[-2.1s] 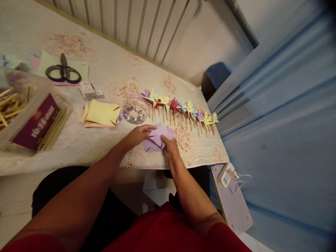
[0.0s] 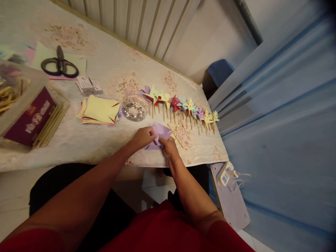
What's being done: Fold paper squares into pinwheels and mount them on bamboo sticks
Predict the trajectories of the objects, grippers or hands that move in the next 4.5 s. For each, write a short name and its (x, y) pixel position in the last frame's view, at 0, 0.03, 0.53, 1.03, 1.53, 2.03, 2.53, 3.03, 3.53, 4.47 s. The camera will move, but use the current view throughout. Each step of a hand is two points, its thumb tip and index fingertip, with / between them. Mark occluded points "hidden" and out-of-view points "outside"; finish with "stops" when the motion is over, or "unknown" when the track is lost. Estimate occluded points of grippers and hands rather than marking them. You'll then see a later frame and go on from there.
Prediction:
purple paper pinwheel: (160, 134) (160, 134) (160, 134) (161, 127) (156, 126) (155, 126) stops
left hand: (156, 136)/(153, 137) (156, 136)/(153, 137) (156, 136)/(153, 138) (157, 129)/(153, 124) (156, 129)/(152, 125) (155, 129)/(153, 125) (154, 129)/(153, 124) (155, 130)/(154, 124) (153, 129)/(152, 124) (154, 131)/(153, 129)
right hand: (158, 138)/(158, 135) (158, 138)/(158, 135) (157, 136)/(157, 135) (162, 130)/(163, 127) (157, 128)/(158, 125) (156, 128)/(157, 126) (155, 128)/(156, 126) (157, 128)/(158, 125) (166, 136)/(167, 134) (156, 133)/(155, 136)

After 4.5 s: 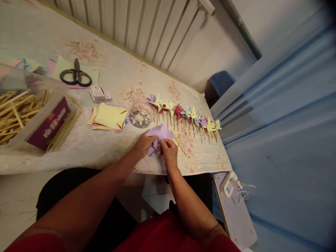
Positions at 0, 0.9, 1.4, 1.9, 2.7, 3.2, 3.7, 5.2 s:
purple paper pinwheel: (160, 135) (160, 137) (160, 138) (161, 137) (162, 144) (162, 146) (162, 146) (159, 136)
left hand: (160, 138)/(158, 136) (161, 139)/(161, 135) (162, 139)/(161, 134) (161, 138)/(161, 135) (162, 145)/(165, 142) (160, 147)/(165, 145) (162, 148)/(164, 145) (159, 135)/(158, 135)
right hand: (161, 140)/(160, 143) (161, 139)/(161, 144) (161, 140)/(161, 145) (168, 140)/(168, 143) (163, 144)/(163, 143) (163, 147)/(162, 144) (163, 147)/(163, 145) (159, 134)/(160, 131)

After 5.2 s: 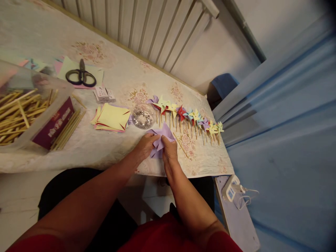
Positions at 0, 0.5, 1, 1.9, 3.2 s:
right hand: (162, 136)/(162, 132) (169, 139)/(167, 142) (165, 150)/(164, 145) (165, 140)/(164, 143) (167, 142)/(166, 143)

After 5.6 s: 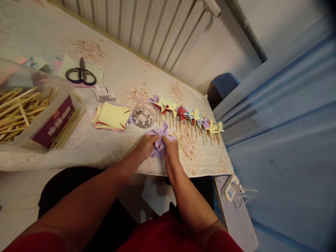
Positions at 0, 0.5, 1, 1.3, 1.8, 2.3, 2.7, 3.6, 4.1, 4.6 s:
right hand: (162, 136)/(162, 137) (168, 137)/(166, 140) (168, 150)/(167, 144) (165, 144)/(164, 143) (165, 140)/(165, 143) (165, 140)/(165, 143) (165, 139)/(165, 142) (164, 139)/(165, 142) (166, 139)/(168, 141) (166, 138)/(169, 142)

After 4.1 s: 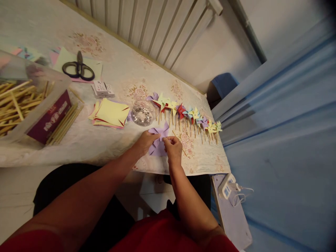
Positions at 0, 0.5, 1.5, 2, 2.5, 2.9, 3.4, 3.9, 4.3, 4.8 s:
small metal thumbtack: hidden hidden hidden hidden hidden hidden hidden hidden (159, 111) (169, 155)
left hand: (163, 136)/(160, 138) (165, 138)/(164, 136) (161, 135)/(160, 135) (156, 137)/(157, 137) stops
right hand: (166, 137)/(167, 139) (165, 136)/(168, 141) (166, 128)/(166, 129) (147, 110)/(145, 112) (143, 111)/(143, 111) (142, 112)/(141, 113) unknown

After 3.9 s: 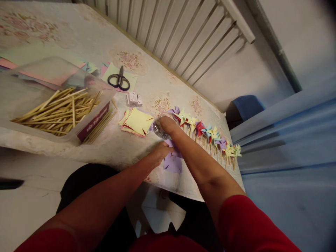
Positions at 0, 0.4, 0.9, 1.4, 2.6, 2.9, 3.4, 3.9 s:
small metal thumbtack: hidden (182, 126) (183, 172) (182, 171) hidden hidden hidden (187, 170)
right hand: (161, 124)/(161, 124) (185, 126)/(184, 127) (185, 171)/(184, 174) (184, 171)/(183, 172) (185, 170)/(184, 170) (184, 170)/(183, 170) (186, 170)/(184, 170) (189, 171)/(186, 172)

